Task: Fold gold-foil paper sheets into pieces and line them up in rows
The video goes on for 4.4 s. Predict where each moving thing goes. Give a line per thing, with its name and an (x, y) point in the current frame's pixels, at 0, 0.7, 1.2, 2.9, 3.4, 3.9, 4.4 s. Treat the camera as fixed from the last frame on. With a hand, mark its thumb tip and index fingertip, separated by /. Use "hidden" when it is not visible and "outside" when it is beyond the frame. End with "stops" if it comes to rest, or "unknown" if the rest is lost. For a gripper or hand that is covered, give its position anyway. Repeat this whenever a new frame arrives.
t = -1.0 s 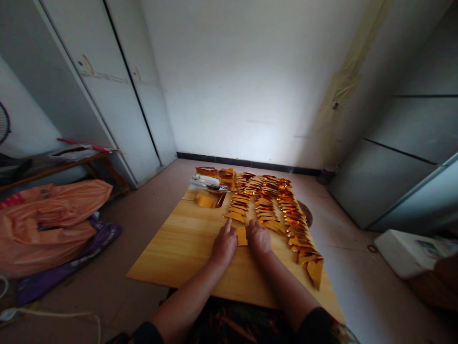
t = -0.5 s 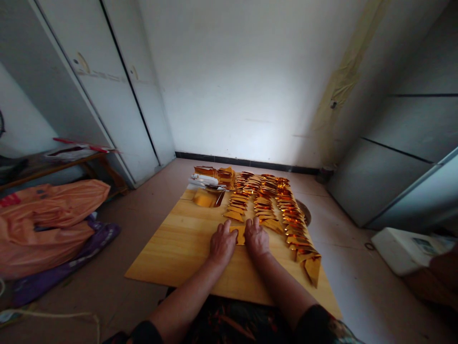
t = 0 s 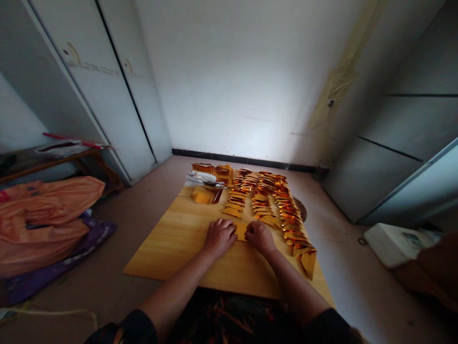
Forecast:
left hand: (236, 235)/(237, 230) (233, 237)/(237, 228) (228, 235)/(238, 229) (228, 225)/(239, 220) (230, 226)/(236, 229) stops

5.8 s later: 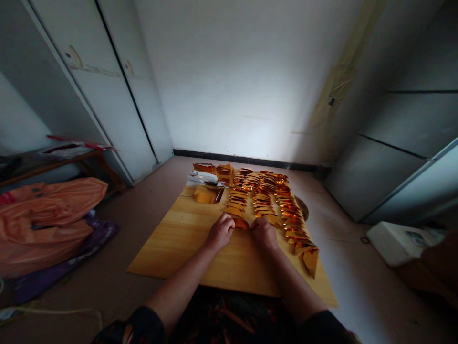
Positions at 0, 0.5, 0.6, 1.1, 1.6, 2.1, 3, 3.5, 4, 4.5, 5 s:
gold-foil paper sheet: (242, 224) (242, 227) (243, 227) (242, 223) (243, 227) (243, 228) (242, 230) (242, 233) (242, 236) stops
left hand: (229, 228)/(234, 229) (230, 232)/(234, 233) (231, 232)/(234, 233) (233, 226)/(233, 231) (231, 235)/(233, 235) (232, 236)/(234, 237) (233, 232)/(239, 220) (233, 232)/(239, 219) (240, 229)/(240, 233) (240, 228)/(238, 233) (238, 227)/(234, 231)
right hand: (258, 230)/(253, 229) (252, 234)/(246, 233) (251, 233)/(247, 234) (252, 226)/(249, 228) (254, 232)/(250, 235) (253, 234)/(250, 235) (251, 231)/(255, 227) (250, 231)/(250, 231) (247, 224)/(249, 227) stops

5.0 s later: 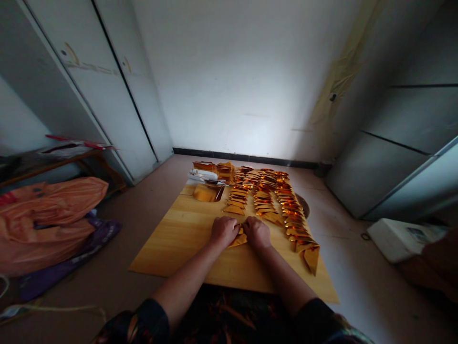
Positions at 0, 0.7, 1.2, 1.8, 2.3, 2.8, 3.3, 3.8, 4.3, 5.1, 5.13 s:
left hand: (239, 225)/(235, 229) (241, 234)/(240, 234) (241, 238)/(241, 234) (240, 242)/(243, 232) (238, 246)/(243, 231) (237, 245)/(239, 236) (231, 233)/(233, 234) (228, 227)/(232, 217) (231, 226)/(233, 217) (233, 226)/(234, 230) (233, 226)/(235, 230)
right hand: (246, 224)/(247, 226) (250, 228)/(249, 228) (248, 244)/(244, 243) (249, 247)/(245, 245) (251, 248)/(247, 249) (248, 242)/(245, 237) (249, 234)/(246, 236) (251, 229)/(248, 223) (247, 228)/(248, 228) (249, 228)/(249, 231) (250, 228)/(250, 231)

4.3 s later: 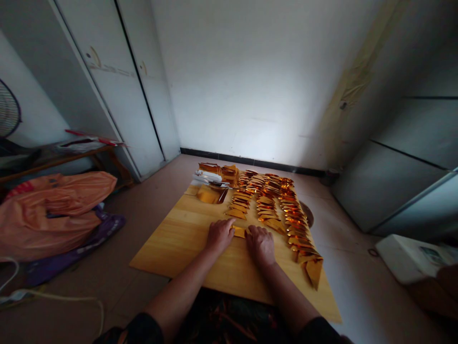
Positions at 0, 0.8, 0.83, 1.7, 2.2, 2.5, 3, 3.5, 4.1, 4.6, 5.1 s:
left hand: (232, 229)/(235, 220) (234, 229)/(234, 234) (234, 230)/(235, 234) (235, 234)/(238, 233) (229, 234)/(238, 232) (226, 235)/(238, 229) (229, 234)/(233, 232) (231, 240)/(234, 241) (233, 234)/(235, 237) (232, 233)/(237, 232) (233, 233)/(235, 233)
right hand: (248, 233)/(249, 233) (250, 233)/(250, 236) (251, 233)/(250, 236) (246, 235)/(248, 234) (257, 235)/(252, 229) (256, 235)/(252, 229) (255, 236)/(251, 233) (254, 242)/(249, 244) (250, 235)/(248, 241) (251, 233)/(250, 238) (251, 234)/(250, 237)

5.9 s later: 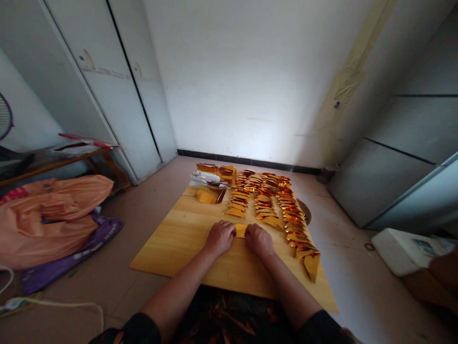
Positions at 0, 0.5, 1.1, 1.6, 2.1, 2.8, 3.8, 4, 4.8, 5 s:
right hand: (249, 234)/(247, 235) (242, 235)/(247, 235) (248, 237)/(248, 236) (255, 236)/(249, 236) (256, 237)/(250, 234) (258, 241)/(252, 242) (254, 240)/(250, 239) (257, 243)/(249, 241) (252, 241)/(250, 246) (249, 238)/(249, 241)

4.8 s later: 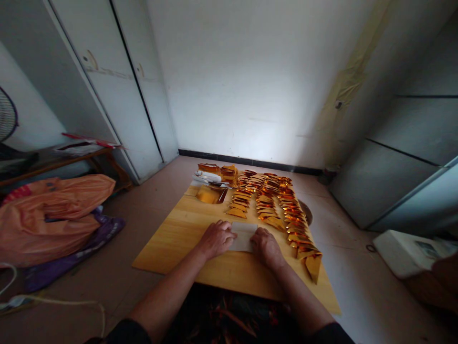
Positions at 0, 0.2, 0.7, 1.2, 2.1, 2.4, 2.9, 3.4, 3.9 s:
left hand: (231, 239)/(236, 240) (238, 237)/(235, 241) (237, 239)/(240, 243) (233, 239)/(241, 242) (231, 239)/(237, 239) (233, 241)/(235, 244) (241, 247)/(242, 250) stops
right hand: (254, 241)/(252, 246) (250, 238)/(250, 241) (256, 237)/(250, 230) (252, 232)/(246, 222) (244, 238)/(244, 239) (248, 250)/(246, 244) (250, 251)/(247, 246) (248, 252)/(246, 245) (251, 246)/(250, 248)

